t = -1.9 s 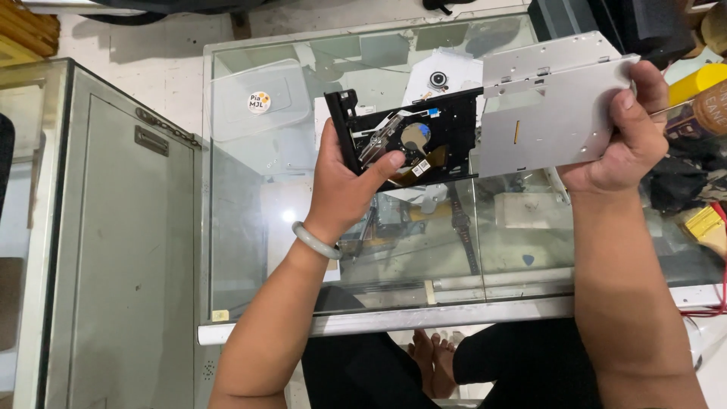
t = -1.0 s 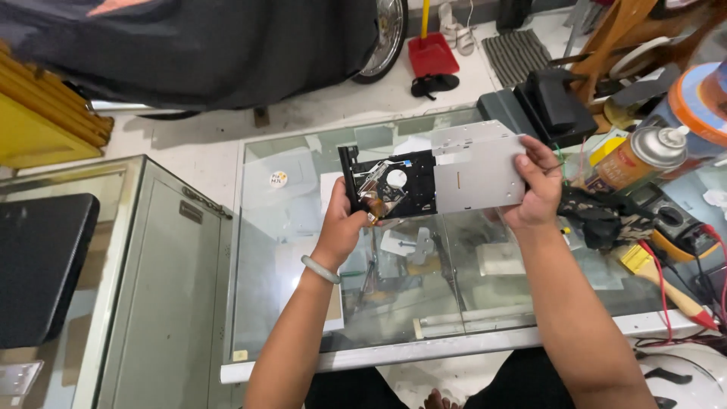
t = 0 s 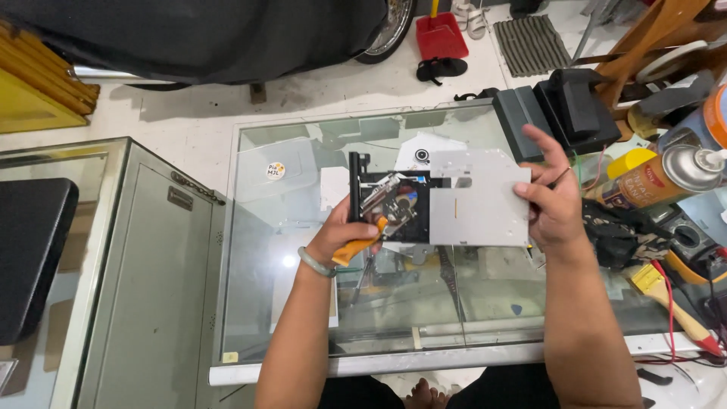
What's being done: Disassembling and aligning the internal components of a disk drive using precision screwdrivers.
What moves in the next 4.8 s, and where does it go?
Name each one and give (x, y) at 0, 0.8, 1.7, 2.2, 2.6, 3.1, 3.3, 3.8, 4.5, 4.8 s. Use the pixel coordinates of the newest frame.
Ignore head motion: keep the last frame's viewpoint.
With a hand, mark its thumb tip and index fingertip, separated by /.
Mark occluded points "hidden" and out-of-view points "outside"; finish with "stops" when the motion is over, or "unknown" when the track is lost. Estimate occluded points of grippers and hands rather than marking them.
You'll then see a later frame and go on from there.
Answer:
slim optical disk drive with black tray and silver casing: (436, 204) (460, 225) (463, 228) (464, 211) (464, 183) (479, 154) (478, 154) (456, 194) (422, 267) (424, 264)
black precision screwdriver with pink cap: (553, 183) hidden hidden hidden hidden (597, 176) (594, 179) (556, 198) (511, 222) (445, 207)
left hand: (379, 234)/(380, 197) (364, 226)/(388, 194) (360, 218)/(390, 199) (361, 198)/(365, 154) (350, 191)/(374, 161) (392, 200)/(362, 220) (386, 197)/(364, 218) (379, 199)/(364, 188) (344, 259)/(345, 261) (347, 253)/(357, 258)
right hand: (516, 185)/(525, 131) (566, 187)/(551, 183) (576, 180)/(553, 182) (576, 187)/(550, 161) (541, 167)/(543, 160) (572, 147)/(572, 161) (572, 151)/(572, 163) (534, 154)/(531, 154) (497, 240)/(480, 242) (466, 215)/(441, 205)

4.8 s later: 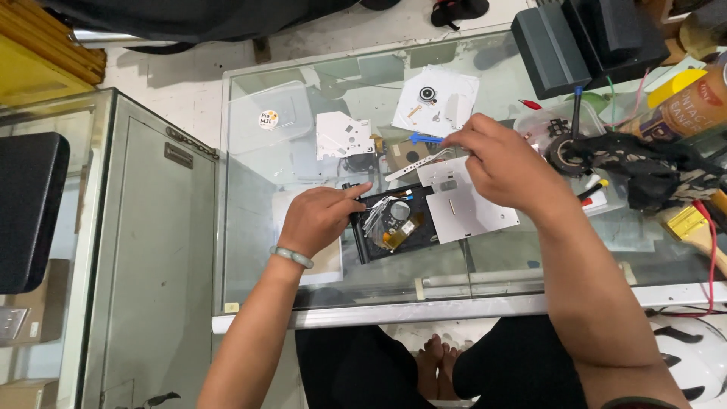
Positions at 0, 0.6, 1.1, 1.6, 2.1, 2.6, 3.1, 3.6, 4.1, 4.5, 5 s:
slim optical disk drive with black tray and silver casing: (429, 212) (433, 211) (434, 204) (429, 211) (428, 203) (431, 209) (422, 204) (442, 202) stops
black precision screwdriver with pink cap: (452, 148) (435, 150) (403, 186) (421, 163) (450, 158) (428, 172) (404, 195) (393, 193) (394, 194) (387, 206) (383, 203)
left hand: (347, 203)/(358, 209) (413, 236)/(414, 205) (381, 271)/(402, 268) (381, 215)/(379, 201) (390, 201)/(404, 198) (353, 190)/(372, 178) (351, 213)/(351, 174) (368, 205)/(374, 186) stops
right hand: (476, 155)/(447, 146) (441, 161)/(428, 136) (416, 192)/(395, 203) (430, 165)/(406, 164) (429, 152)/(425, 149) (412, 173)/(411, 177) (394, 193)/(387, 200) (388, 190)/(387, 200) (387, 191)/(386, 203) (375, 206)/(378, 211) (370, 203)/(376, 212)

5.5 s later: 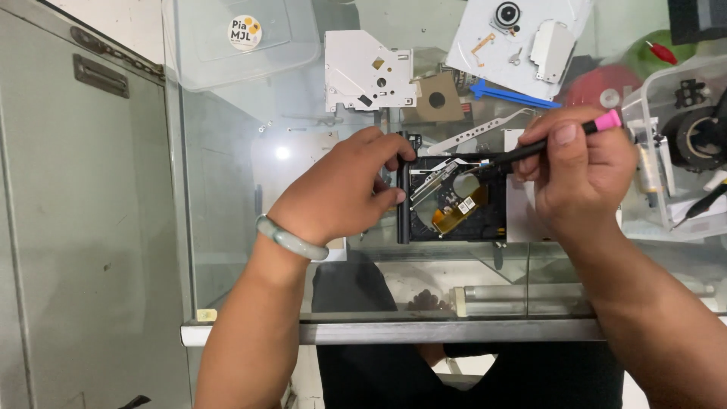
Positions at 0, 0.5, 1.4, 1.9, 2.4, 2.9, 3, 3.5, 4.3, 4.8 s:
black precision screwdriver with pink cap: (543, 144) (477, 184) (478, 183) (451, 207) (501, 167) (458, 165) (448, 171) (444, 160) (453, 163) (433, 168)
left hand: (398, 195)/(411, 165) (397, 198)/(410, 158) (396, 197)/(411, 155) (393, 197)/(410, 157) (430, 177)/(431, 146) (412, 144)/(400, 147) (411, 141)/(393, 149) (408, 138)/(395, 143) (457, 142)/(462, 147) (413, 128)/(420, 129)
right hand: (562, 122)/(530, 141) (460, 186)/(460, 191) (459, 185)/(460, 186) (447, 211)/(435, 203) (500, 167)/(496, 157) (459, 172)/(453, 155) (454, 173)/(438, 158) (451, 170)/(450, 150) (439, 175)/(453, 165) (434, 180)/(441, 163)

